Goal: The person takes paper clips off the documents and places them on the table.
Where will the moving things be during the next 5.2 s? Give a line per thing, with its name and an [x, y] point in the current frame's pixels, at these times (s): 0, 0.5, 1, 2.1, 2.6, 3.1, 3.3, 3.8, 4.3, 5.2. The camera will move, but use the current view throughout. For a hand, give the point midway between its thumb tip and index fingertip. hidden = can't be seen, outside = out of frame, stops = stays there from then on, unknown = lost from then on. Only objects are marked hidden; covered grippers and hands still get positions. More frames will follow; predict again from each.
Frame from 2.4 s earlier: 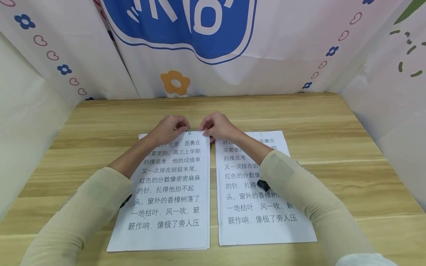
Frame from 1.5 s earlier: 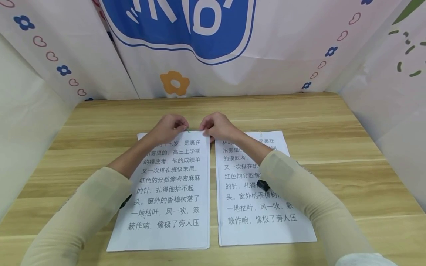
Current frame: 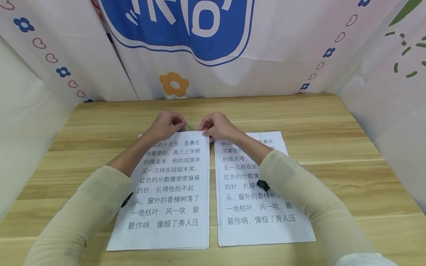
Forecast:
green paper clip: [188, 127] [189, 126] [189, 122] [188, 119] stops
left hand: [179, 126] [179, 123] [179, 120] [178, 118] [179, 118] [179, 117] stops

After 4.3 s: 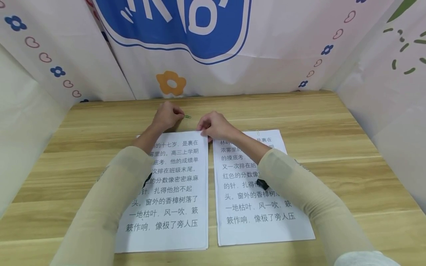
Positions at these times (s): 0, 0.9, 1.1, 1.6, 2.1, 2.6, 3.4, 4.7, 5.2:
left hand: [177, 115] [178, 114] [181, 117] [187, 122] [201, 125] [210, 128] [215, 131] stops
right hand: [194, 133] [191, 133] [191, 132] [199, 127] [219, 125] [238, 126] [257, 128] [262, 132] [264, 132]

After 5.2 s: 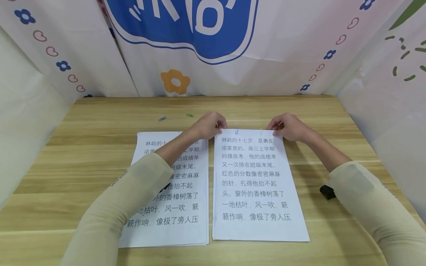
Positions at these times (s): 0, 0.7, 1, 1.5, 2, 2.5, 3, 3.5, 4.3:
right hand: [265, 132] [265, 130] [266, 129] [252, 123] [236, 125] [231, 127] stops

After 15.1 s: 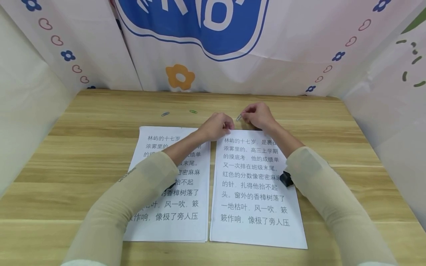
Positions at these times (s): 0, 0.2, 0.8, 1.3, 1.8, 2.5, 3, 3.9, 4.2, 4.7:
right hand: [236, 115] [237, 114] [236, 113] [236, 112] [236, 113] [236, 113] [236, 114] [237, 115] [240, 115] [245, 118]

